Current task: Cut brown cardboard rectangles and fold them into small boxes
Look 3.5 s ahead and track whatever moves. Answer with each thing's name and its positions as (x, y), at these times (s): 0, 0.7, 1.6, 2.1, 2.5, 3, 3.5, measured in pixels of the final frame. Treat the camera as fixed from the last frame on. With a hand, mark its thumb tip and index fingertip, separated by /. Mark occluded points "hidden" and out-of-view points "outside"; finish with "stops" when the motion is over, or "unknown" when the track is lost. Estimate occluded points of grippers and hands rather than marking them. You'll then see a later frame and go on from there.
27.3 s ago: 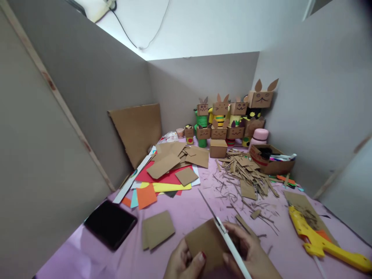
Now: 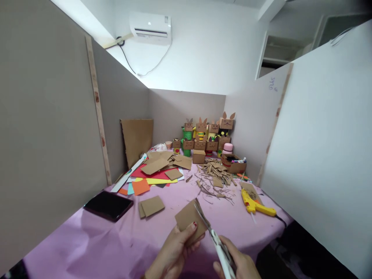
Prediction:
white-handled scissors: (215, 239) (213, 224) (218, 213) stops
brown cardboard rectangle: (191, 221) (192, 208) (186, 216) (186, 220) (196, 236) (192, 231) (198, 276)
left hand: (199, 222)/(194, 219) (198, 212)/(194, 208) (192, 221)/(191, 211) (190, 226)/(190, 213) (196, 225)/(201, 225) (177, 218)/(187, 220) (191, 272)/(180, 236)
right hand: (214, 257)/(215, 237) (210, 237)/(208, 225) (198, 265)/(201, 271) (214, 252)/(219, 263) (206, 219)/(204, 222) (206, 234)/(209, 246) outside/(206, 242)

